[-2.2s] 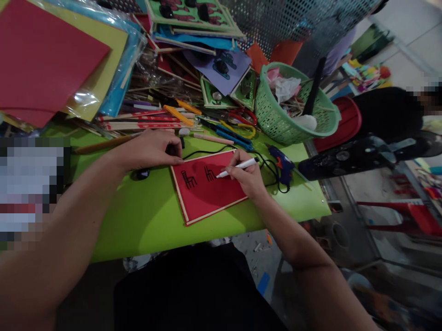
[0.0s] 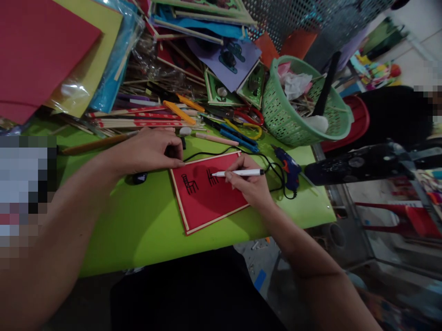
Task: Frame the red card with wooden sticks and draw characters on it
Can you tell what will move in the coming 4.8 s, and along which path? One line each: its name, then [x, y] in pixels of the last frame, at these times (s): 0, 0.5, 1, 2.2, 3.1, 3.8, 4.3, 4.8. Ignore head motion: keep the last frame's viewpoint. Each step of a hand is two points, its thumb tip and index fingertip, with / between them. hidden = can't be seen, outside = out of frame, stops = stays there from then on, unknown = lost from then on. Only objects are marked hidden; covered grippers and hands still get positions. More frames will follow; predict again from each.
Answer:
right hand: [225, 173]/[231, 175] [224, 174]/[230, 176] [224, 176]/[230, 178] [228, 172]/[234, 175] [230, 169]/[232, 165] [223, 170]/[229, 171] stops

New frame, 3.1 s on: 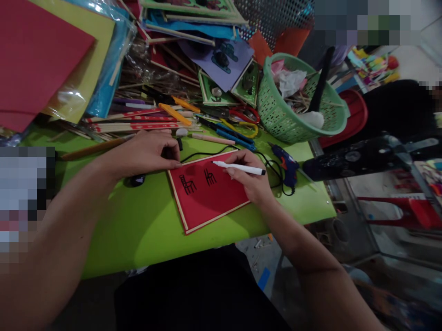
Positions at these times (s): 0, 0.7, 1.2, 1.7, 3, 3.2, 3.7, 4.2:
white marker pen with black end: [239, 167] [231, 171] stops
right hand: [227, 168]/[228, 164] [219, 169]/[226, 170] [219, 170]/[225, 172] [220, 168]/[227, 169] [217, 171]/[223, 171] [218, 171]/[223, 171] stops

